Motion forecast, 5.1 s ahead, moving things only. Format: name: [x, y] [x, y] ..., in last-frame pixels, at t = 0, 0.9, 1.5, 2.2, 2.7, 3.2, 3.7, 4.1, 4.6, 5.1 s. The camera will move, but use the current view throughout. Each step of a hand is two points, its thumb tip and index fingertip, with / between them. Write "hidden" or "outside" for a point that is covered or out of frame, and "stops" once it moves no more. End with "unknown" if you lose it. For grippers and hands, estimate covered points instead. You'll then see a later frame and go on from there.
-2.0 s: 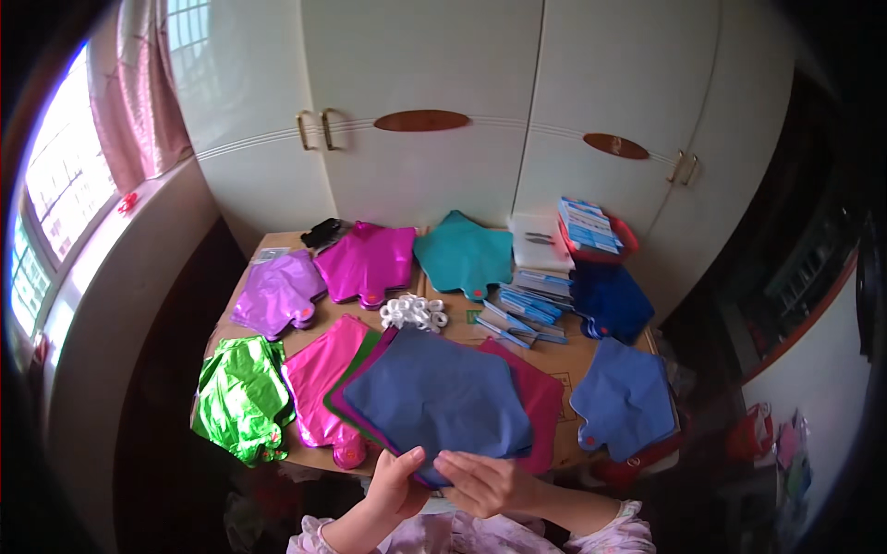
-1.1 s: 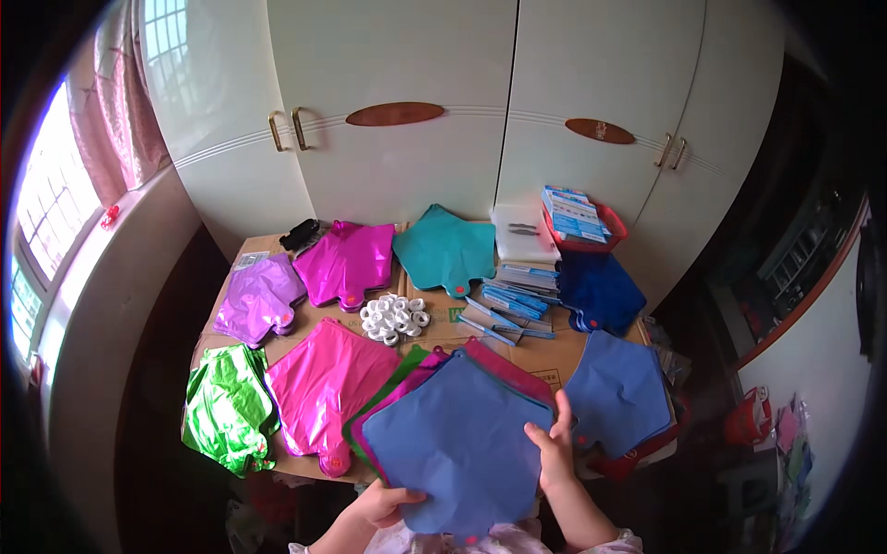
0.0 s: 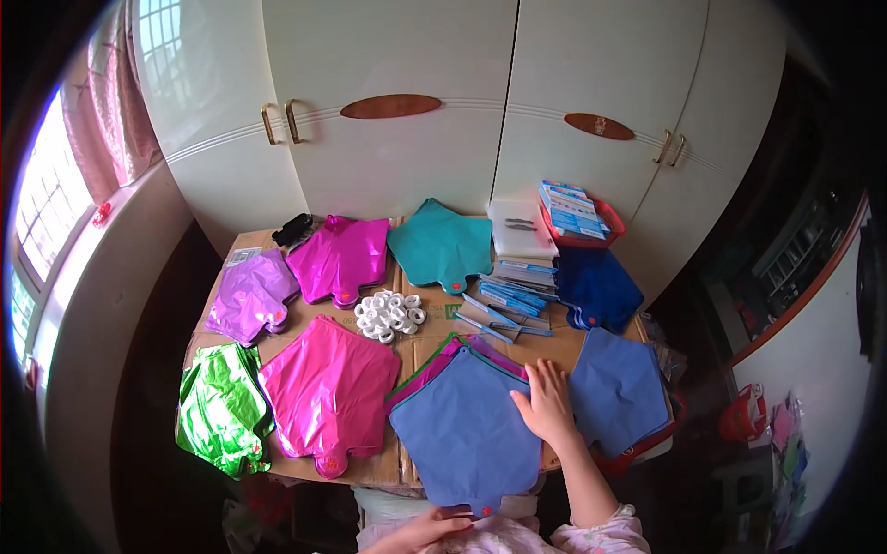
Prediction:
left hand: [466, 519]/[472, 508] [470, 495]/[486, 510] [475, 500]/[492, 513] [477, 501]/[494, 506] [476, 498]/[492, 505] [474, 494]/[481, 495] [462, 497]/[469, 498] [460, 498]/[469, 500] [459, 497]/[470, 500] [472, 503]/[487, 507]
right hand: [515, 393]/[530, 366] [473, 359]/[470, 341] [471, 359]/[461, 340] [470, 352]/[468, 345] [469, 354]/[467, 352] [490, 366]/[489, 346] [493, 374]/[486, 350] [482, 359]/[473, 351] [456, 354]/[451, 355] [479, 355]/[482, 362]

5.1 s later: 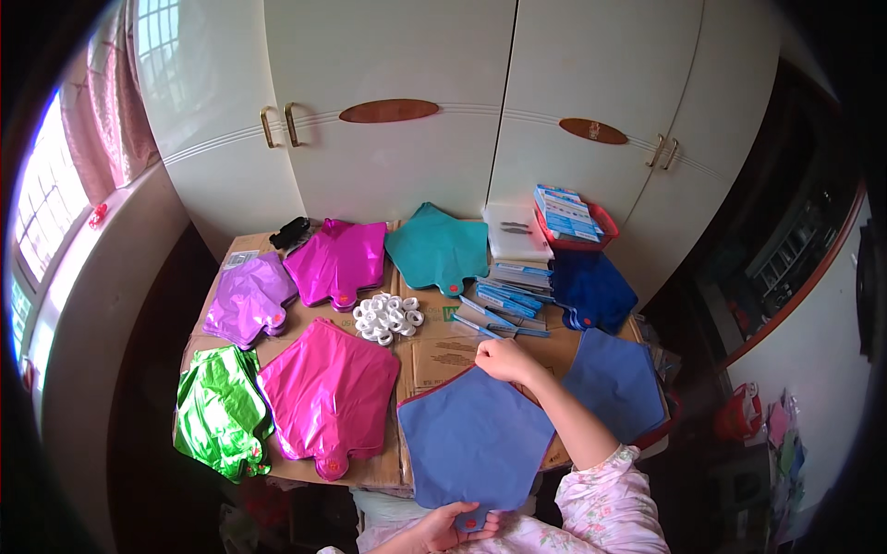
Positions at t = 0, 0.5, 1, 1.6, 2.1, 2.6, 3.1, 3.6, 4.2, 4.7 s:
stack of star-shaped foil balloons, blue on top and pink underneath: [474, 436] [468, 434] [466, 434] [464, 428] [468, 408] stops
left hand: [473, 503]/[487, 507] [454, 481]/[487, 495] [472, 490]/[484, 499] [466, 481]/[483, 498] [476, 464]/[491, 476] [475, 458]/[492, 473] [432, 445]/[437, 435] [427, 416]/[410, 410] [420, 410]/[408, 404] [429, 434]/[404, 438]
right hand: [477, 356]/[480, 364] [466, 351]/[474, 357] [464, 349]/[474, 356] [472, 355]/[479, 342] [466, 423]/[462, 401] [454, 386]/[460, 357] [454, 386]/[459, 356] [456, 394]/[446, 387] [445, 408]/[432, 393] [445, 405]/[433, 382]

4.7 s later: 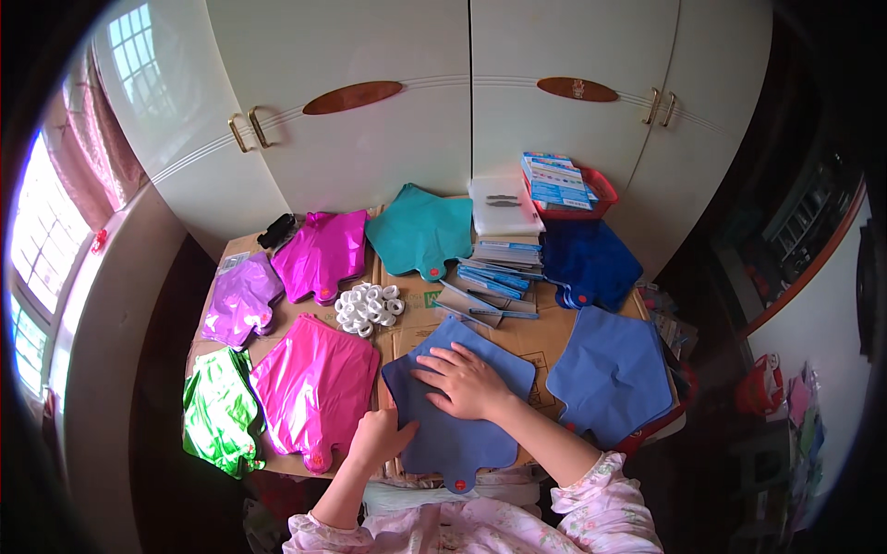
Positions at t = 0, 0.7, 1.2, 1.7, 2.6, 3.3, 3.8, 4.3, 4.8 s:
left hand: [417, 426]/[393, 429] [418, 428]/[397, 423] [411, 415]/[398, 413] [440, 418]/[433, 411] [426, 420]/[432, 377] [441, 425]/[437, 371] [441, 427]/[438, 372] [427, 386]/[426, 342] [435, 436]/[432, 381]
right hand: [431, 395]/[418, 372] [432, 393]/[417, 380] [432, 402]/[416, 383] [441, 397]/[431, 376] [448, 368]/[453, 366] [453, 367]/[455, 363] [446, 420]/[448, 400] [452, 427]/[448, 401] [452, 430]/[448, 400]

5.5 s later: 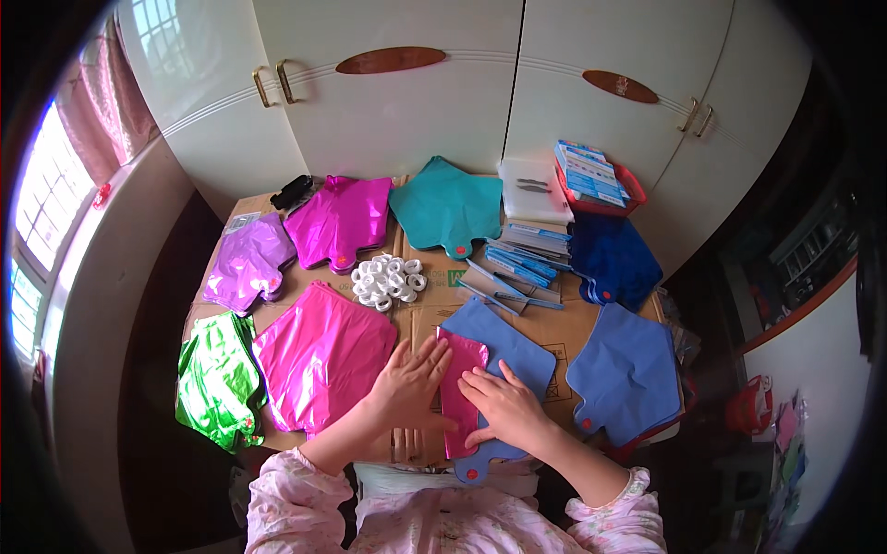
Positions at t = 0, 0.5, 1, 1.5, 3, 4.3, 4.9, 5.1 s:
stack of star-shaped foil balloons, blue on top and pink underneath: [489, 385] [486, 387] [488, 386] [487, 386] [466, 378] stops
left hand: [454, 424]/[447, 348] [458, 435]/[469, 364] [460, 452]/[484, 375] [464, 453]/[485, 376] [467, 435]/[465, 374] [447, 363]/[436, 356] [445, 363]/[436, 354] [461, 372]/[473, 361]
right hand: [467, 444]/[464, 383] [476, 416]/[475, 370] [503, 352]/[519, 330] [516, 361]/[526, 345] [479, 415]/[483, 381] [472, 421]/[472, 394] stops

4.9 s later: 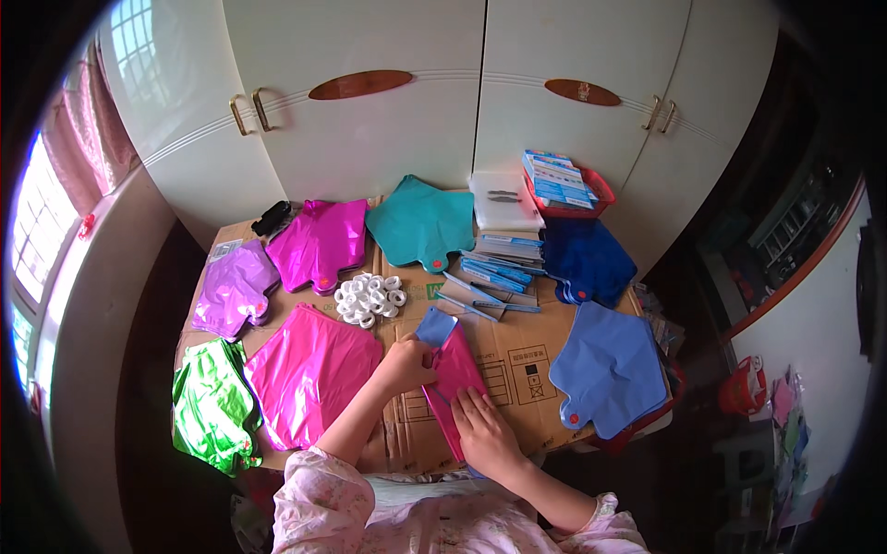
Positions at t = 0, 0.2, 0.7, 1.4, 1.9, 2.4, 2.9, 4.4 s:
left hand: [432, 373]/[423, 365] [447, 381]/[459, 369] [451, 379]/[460, 343] [461, 385]/[453, 322] [456, 385]/[451, 322] [463, 387]/[453, 326] [464, 385]/[453, 325] [437, 361]/[421, 359]
right hand: [462, 427]/[458, 401] [463, 428]/[459, 402] [463, 430]/[456, 401] [474, 443]/[464, 412] [486, 373]/[479, 367] [479, 393]/[487, 370] [497, 431]/[499, 404] [478, 425]/[468, 405]

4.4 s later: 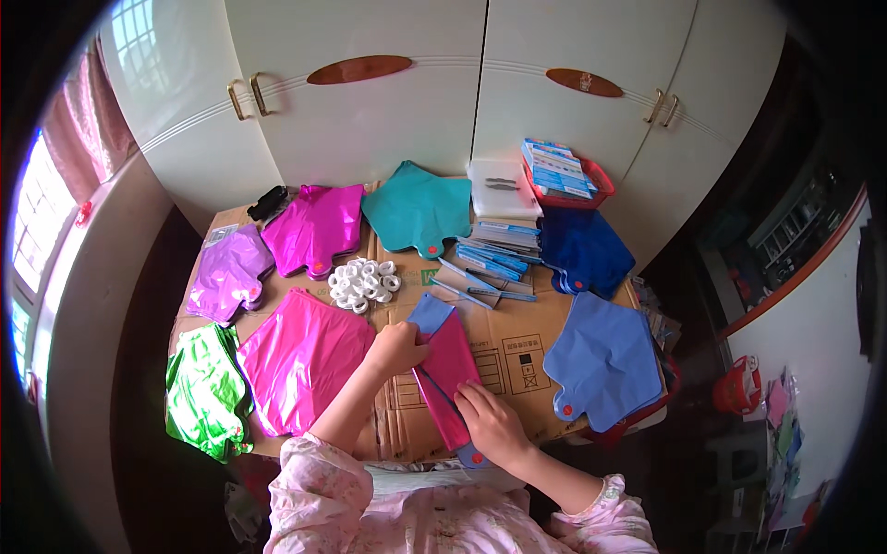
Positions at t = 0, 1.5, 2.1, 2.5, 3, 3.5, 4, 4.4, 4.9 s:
left hand: [430, 348]/[413, 346] [451, 375]/[459, 338] [452, 355]/[447, 312] [458, 357]/[446, 308] [462, 374]/[446, 310] stops
right hand: [470, 414]/[460, 394] [463, 415]/[455, 391] [463, 416]/[452, 388] [466, 421]/[453, 390] [489, 459]/[478, 434] [474, 348]/[474, 342] [473, 373]/[489, 357] [491, 426]/[505, 403] [464, 406]/[456, 388]

